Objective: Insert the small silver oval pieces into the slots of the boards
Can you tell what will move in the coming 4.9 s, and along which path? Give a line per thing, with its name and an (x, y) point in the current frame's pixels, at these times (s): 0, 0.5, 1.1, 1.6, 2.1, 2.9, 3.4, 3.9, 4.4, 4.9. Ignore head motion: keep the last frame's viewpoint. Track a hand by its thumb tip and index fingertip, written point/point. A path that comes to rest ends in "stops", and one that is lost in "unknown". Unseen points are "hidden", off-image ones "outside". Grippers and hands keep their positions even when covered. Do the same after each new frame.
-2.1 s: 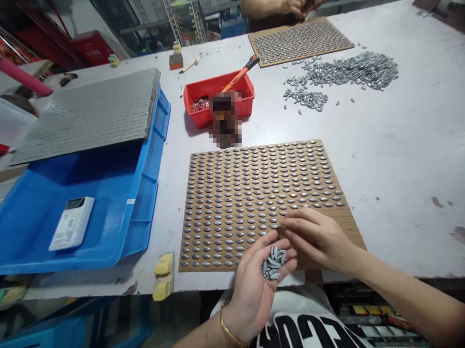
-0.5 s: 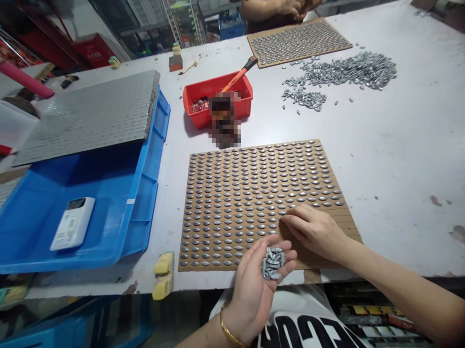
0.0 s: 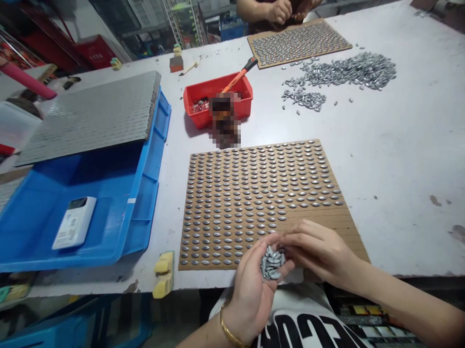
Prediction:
handful of small silver oval pieces: (272, 263) (265, 264) (275, 267) (272, 271) (271, 270) (274, 270) (269, 274) (268, 267) (265, 266) (261, 274)
small silver oval piece: hidden hidden hidden (304, 238) (282, 233) stops
small silver oval piece: hidden hidden hidden hidden hidden hidden hidden hidden (287, 255) (285, 245)
left hand: (266, 241)/(274, 236) (263, 247)/(271, 240) (279, 251)/(283, 241) (270, 253)/(277, 248) (276, 257)/(277, 255) (277, 256)/(281, 243) (267, 255)/(270, 253) (276, 260)/(276, 254) (271, 254)/(273, 254) (261, 252)/(262, 250)
right hand: (294, 248)/(281, 246) (295, 232)/(280, 228) (290, 249)/(274, 239) (307, 242)/(305, 239) (289, 236)/(283, 237) (288, 257)/(277, 256) (295, 248)/(282, 243) (296, 248)/(282, 244) (301, 257)/(293, 262) (298, 256)/(282, 252)

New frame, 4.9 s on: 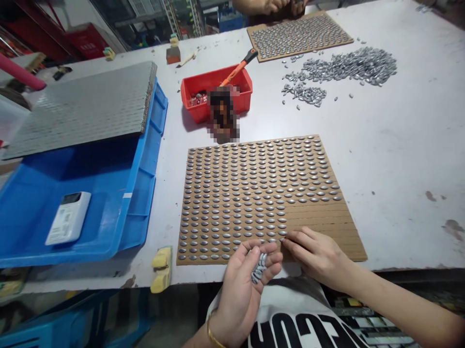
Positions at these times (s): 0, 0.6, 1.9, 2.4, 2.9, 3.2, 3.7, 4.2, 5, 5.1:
handful of small silver oval pieces: (259, 268) (267, 275) (253, 272) (257, 272) (259, 272) (263, 271) (257, 280) stops
left hand: (259, 246)/(260, 244) (263, 247)/(272, 242) (254, 256)/(258, 249) (260, 259)/(263, 253) (264, 259)/(264, 254) (273, 261)/(274, 252) (259, 264)/(262, 258) (256, 265)/(261, 258) (258, 264)/(263, 257) (257, 263)/(265, 255)
right hand: (295, 250)/(280, 246) (279, 264)/(264, 262) (296, 256)/(286, 256) (293, 253)/(283, 250) (293, 253)/(282, 252) (285, 269)/(268, 259) (300, 263)/(289, 260) (292, 261)/(285, 261) stops

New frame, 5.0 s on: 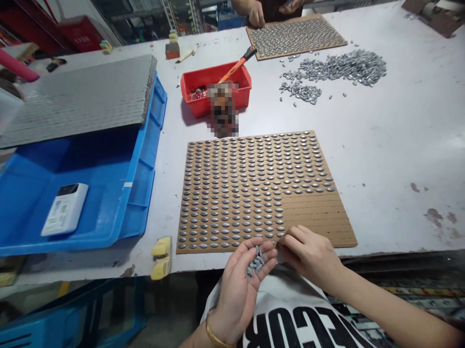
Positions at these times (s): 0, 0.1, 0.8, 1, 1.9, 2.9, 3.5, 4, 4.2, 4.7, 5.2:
handful of small silver oval pieces: (256, 262) (257, 261) (275, 246) (260, 230) (266, 235) (275, 233) (277, 237) (274, 234) (275, 232) (271, 230) (270, 232)
small silver oval piece: hidden hidden hidden (292, 203) (284, 195) (289, 194) stops
left hand: (256, 249)/(261, 243) (255, 248)/(263, 241) (280, 233)/(281, 229) (265, 219)/(267, 212) (266, 219)/(273, 216) (292, 227)/(291, 226) (278, 223)/(280, 219) (266, 214)/(280, 214) (266, 211)/(279, 209) (286, 223)/(284, 227) (288, 226)/(286, 228)
right hand: (285, 244)/(284, 249) (286, 244)/(284, 248) (301, 229)/(291, 228) (305, 208)/(294, 206) (295, 203)/(283, 199) (299, 226)/(295, 227) (299, 207)/(289, 205) (297, 211)/(284, 204) (288, 229)/(274, 223) (296, 227)/(288, 228) (299, 226)/(295, 232)

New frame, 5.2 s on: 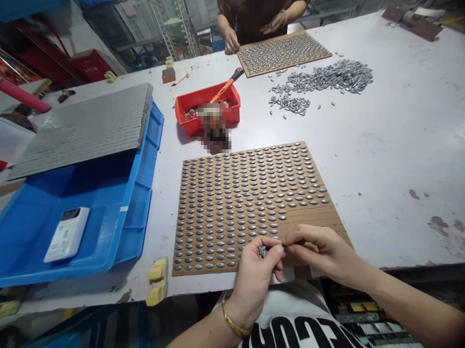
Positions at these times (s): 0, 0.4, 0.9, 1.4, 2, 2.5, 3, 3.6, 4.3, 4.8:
handful of small silver oval pieces: (264, 252) (273, 260) (270, 263) (269, 258) (266, 254) (278, 268) (275, 270) (278, 270) (276, 272) hidden
small silver oval piece: (284, 246) (285, 238) (283, 223) (283, 223) (284, 223) (284, 223) (284, 223) (284, 223) (284, 223) hidden
small silver oval piece: hidden hidden hidden hidden hidden hidden hidden hidden (288, 252) (299, 231)
left hand: (281, 245)/(280, 247) (279, 241)/(285, 240) (268, 244)/(271, 244) (258, 233)/(277, 235) (279, 244)/(280, 246) (277, 246)/(284, 251) (270, 246)/(282, 251) (265, 240)/(286, 237) (283, 249)/(285, 252) (216, 156)/(220, 142)
right hand: (291, 246)/(288, 252) (291, 239)/(285, 239) (298, 231)/(283, 227) (296, 232)/(283, 226) (291, 243)/(288, 250) (303, 251)/(289, 246) (295, 236)/(283, 233) (282, 256)/(273, 257) (298, 253)/(292, 256) (308, 240)/(300, 235)

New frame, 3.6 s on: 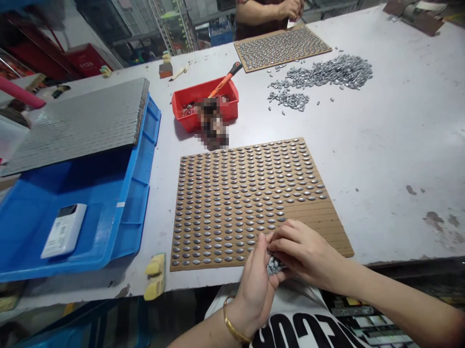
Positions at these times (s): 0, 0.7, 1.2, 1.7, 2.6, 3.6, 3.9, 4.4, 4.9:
handful of small silver oval pieces: (274, 265) (272, 266) hidden hidden (209, 219) hidden hidden hidden hidden
small silver oval piece: hidden (284, 247) (295, 227) (296, 231) (281, 231) stops
left hand: (261, 235)/(282, 232) (279, 244)/(281, 247) (212, 152)/(217, 139) unknown
right hand: (278, 251)/(269, 253) (294, 248)/(288, 251) (304, 235)/(296, 230) (303, 233)/(297, 234) (290, 236)/(284, 235) (288, 236)/(281, 234) stops

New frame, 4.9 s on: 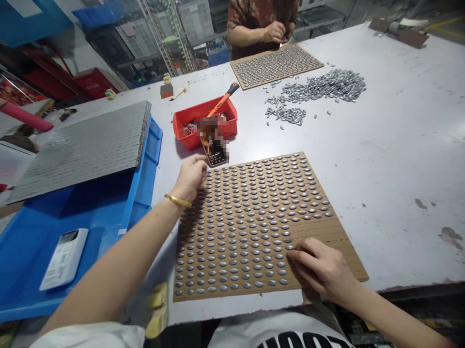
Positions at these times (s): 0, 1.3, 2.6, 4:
handful of small silver oval pieces: hidden (265, 271) (261, 290) (268, 291)
left hand: (205, 166)/(207, 157) (281, 260)/(285, 270) (264, 273)/(269, 267) (267, 274)/(271, 269)
right hand: (299, 259)/(289, 258) (297, 273)/(281, 266) (302, 268)/(294, 267) (299, 257)/(293, 258)

